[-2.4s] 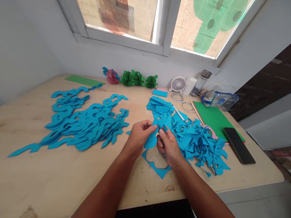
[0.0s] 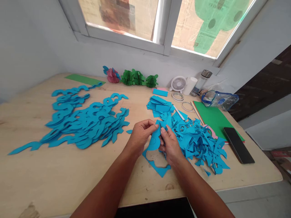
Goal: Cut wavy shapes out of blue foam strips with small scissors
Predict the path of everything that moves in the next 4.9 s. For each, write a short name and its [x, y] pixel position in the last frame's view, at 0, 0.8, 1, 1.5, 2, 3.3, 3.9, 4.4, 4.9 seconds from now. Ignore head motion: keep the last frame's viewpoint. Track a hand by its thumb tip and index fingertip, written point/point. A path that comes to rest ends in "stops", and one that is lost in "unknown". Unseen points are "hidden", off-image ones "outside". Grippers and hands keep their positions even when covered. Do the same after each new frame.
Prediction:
folded blue foam strip: [155, 136] [155, 137] [154, 137] [153, 139] [152, 139] [150, 140] [148, 141] [149, 142] [150, 133]
left hand: [160, 126]/[158, 131] [160, 126]/[157, 130] [160, 126]/[157, 128] [161, 126]/[156, 129] [159, 126]/[156, 130] [159, 126]/[156, 130] [160, 127]/[156, 132] [160, 128]/[157, 132] [156, 121]/[152, 124]
right hand: [161, 128]/[160, 130] [161, 128]/[159, 129] [160, 128]/[160, 131] [159, 128]/[157, 129] [159, 129]/[155, 127] [159, 129]/[157, 131] [159, 129]/[156, 129] [159, 128]/[158, 131] [168, 124]/[172, 117]

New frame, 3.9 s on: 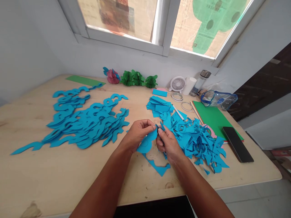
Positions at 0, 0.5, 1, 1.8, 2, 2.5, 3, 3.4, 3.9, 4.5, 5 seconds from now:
folded blue foam strip: [148, 140] [148, 141] [150, 133] [153, 134] [153, 135] [154, 136] [154, 136] [154, 134] [157, 131] [158, 130] [157, 125]
small scissors: [158, 131] [159, 130] [165, 132] [160, 126] [160, 127] [161, 126] [161, 126] [162, 127] [166, 129] [165, 127] [170, 128]
left hand: [159, 127]/[155, 131] [159, 128]/[156, 131] [155, 120]/[152, 124] [157, 123]/[154, 126] [158, 124]/[156, 127] [159, 124]/[157, 127] [160, 124]/[159, 127] [158, 122]/[155, 125] [159, 124]/[156, 125] [158, 126]/[155, 129] [159, 126]/[155, 129]
right hand: [158, 128]/[155, 128] [158, 128]/[157, 130] [167, 123]/[171, 117] [161, 125]/[158, 126] [159, 127]/[157, 126] [160, 128]/[155, 126] [160, 128]/[156, 125] [162, 125]/[159, 125] [158, 131]/[161, 126] [162, 125]/[160, 126] [161, 128]/[164, 129]

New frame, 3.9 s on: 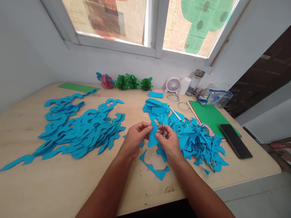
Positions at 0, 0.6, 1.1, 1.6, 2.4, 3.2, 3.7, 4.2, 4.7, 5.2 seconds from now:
folded blue foam strip: [153, 134] [155, 133] [153, 128] [146, 123] [147, 125] [148, 125] stops
small scissors: [162, 131] [162, 129] [167, 130] [161, 138] [158, 140] stops
right hand: [155, 134]/[158, 129] [157, 128]/[157, 129] [158, 130]/[161, 131] [162, 127]/[156, 132] [159, 128]/[153, 138] stops

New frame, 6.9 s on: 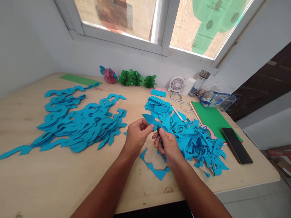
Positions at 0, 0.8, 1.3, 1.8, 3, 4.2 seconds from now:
folded blue foam strip: [152, 122] [152, 123] [153, 122] [153, 121] [159, 122] [160, 121]

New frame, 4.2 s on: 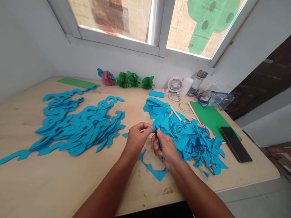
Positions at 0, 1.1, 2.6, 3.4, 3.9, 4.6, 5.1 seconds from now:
small scissors: [158, 140] [158, 141] [158, 142] [157, 141] [157, 141] [158, 141] [163, 137]
right hand: [157, 129]/[152, 140] [157, 129]/[152, 141] [157, 128]/[152, 141] [156, 129]/[152, 141] [156, 129]/[152, 141] [157, 129]/[153, 140] [162, 127]/[158, 134]

